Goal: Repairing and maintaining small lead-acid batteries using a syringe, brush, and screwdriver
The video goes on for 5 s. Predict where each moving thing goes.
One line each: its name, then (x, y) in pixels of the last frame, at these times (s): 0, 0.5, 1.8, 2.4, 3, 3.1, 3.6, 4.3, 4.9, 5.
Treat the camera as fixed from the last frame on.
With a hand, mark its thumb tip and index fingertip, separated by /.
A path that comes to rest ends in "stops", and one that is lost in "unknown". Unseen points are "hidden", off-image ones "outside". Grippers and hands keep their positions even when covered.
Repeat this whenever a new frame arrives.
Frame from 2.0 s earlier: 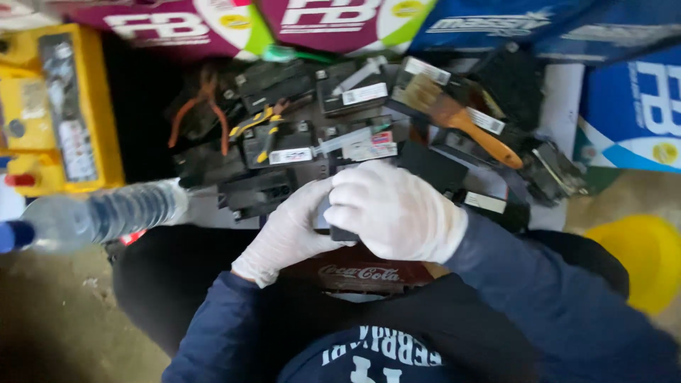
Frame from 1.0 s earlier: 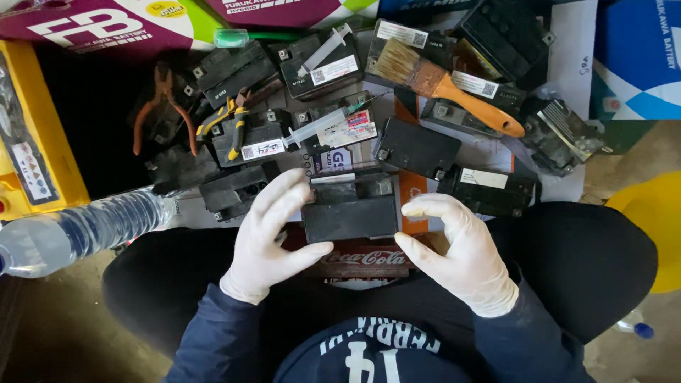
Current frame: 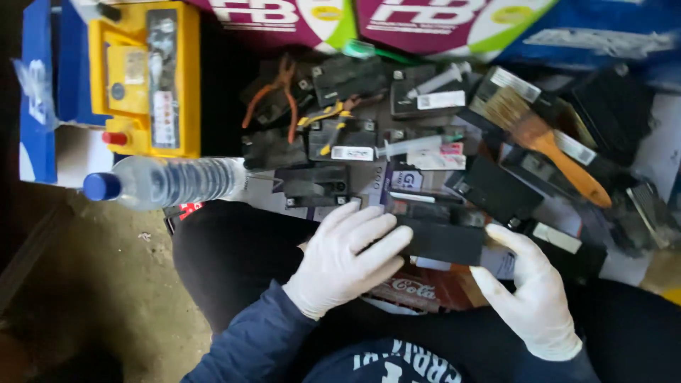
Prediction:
yellow and black pliers: (334, 117) (334, 117) (334, 117) (334, 117) (339, 121) (340, 122) (344, 125) (356, 135) stops
left hand: (400, 250)/(402, 234) (367, 278)/(335, 197) (190, 130)/(144, 88) (229, 147)/(191, 69) (306, 100)/(297, 74) (335, 106)/(320, 80) (335, 150)/(321, 100) (352, 146)/(333, 93) (255, 149)/(205, 35) (268, 149)/(227, 37)
right hand: (480, 268)/(494, 227) (532, 242)/(533, 209) (544, 175)/(551, 150) (493, 154)/(503, 105) (472, 153)/(470, 119) (468, 151)/(463, 121) (472, 153)/(465, 127) (494, 149)/(486, 125) (588, 161)/(628, 103) (639, 162)/(678, 114)

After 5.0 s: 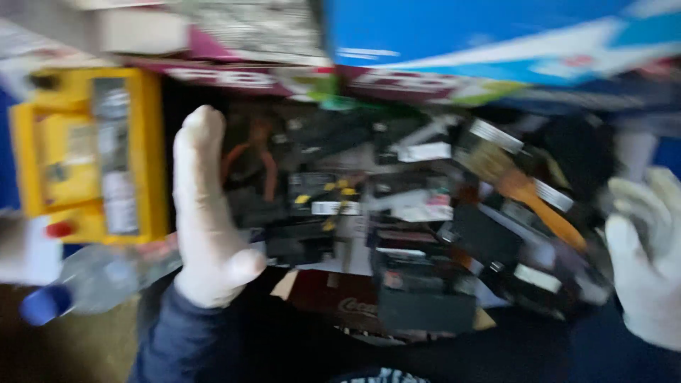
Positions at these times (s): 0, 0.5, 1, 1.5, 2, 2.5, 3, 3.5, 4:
paintbrush with orange handle: (522, 191) (522, 191) (522, 191) (529, 191) (543, 205) (568, 223) stops
left hand: (260, 273)/(199, 136) (443, 329)/(462, 264) (438, 323)/(455, 262) (440, 317)/(449, 254) (426, 295)/(430, 237) (418, 290)/(425, 235) (422, 286)/(431, 238) (425, 283)/(433, 238) (426, 282)/(436, 240)
right hand: (618, 220)/(651, 177) outside outside (533, 212)/(544, 191) (549, 220)/(564, 200) (515, 120)/(519, 113) (480, 99)/(489, 110) (482, 99)/(491, 108) (477, 104)/(492, 108)

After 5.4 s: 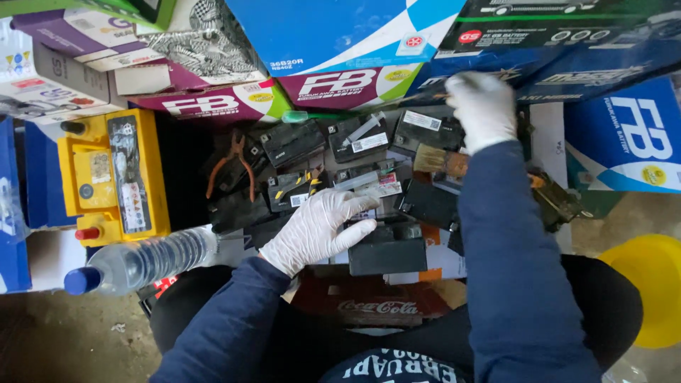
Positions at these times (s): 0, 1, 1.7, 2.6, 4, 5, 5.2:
black and orange screwdriver: hidden (530, 195) (535, 206) (517, 237) (541, 266) (533, 308) (534, 300)
left hand: (372, 225)/(376, 204) (378, 278)/(386, 217) (386, 281)/(380, 216) (388, 278)/(382, 216) stops
right hand: (451, 82)/(453, 75) (604, 164)/(591, 143) (585, 179)/(603, 159) (559, 216)/(583, 208) (598, 256)/(613, 256) (523, 297)/(482, 272) (514, 275)/(488, 262)

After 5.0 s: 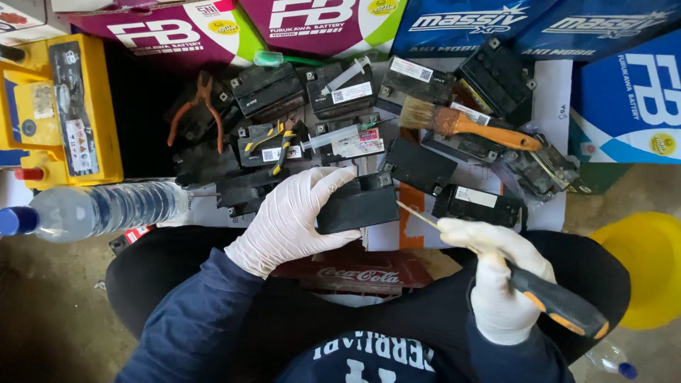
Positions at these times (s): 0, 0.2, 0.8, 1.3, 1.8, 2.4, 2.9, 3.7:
black and orange screwdriver: (503, 268) (507, 262) (510, 236) (524, 246) (505, 263) (506, 261) (507, 244) (508, 239)
right hand: (491, 254)/(454, 232) (487, 234)/(462, 222) (504, 214)/(468, 219) (526, 223)/(486, 227) (504, 233)/(463, 239) (501, 228)/(462, 243) (509, 223)/(472, 238) (506, 217)/(473, 235)

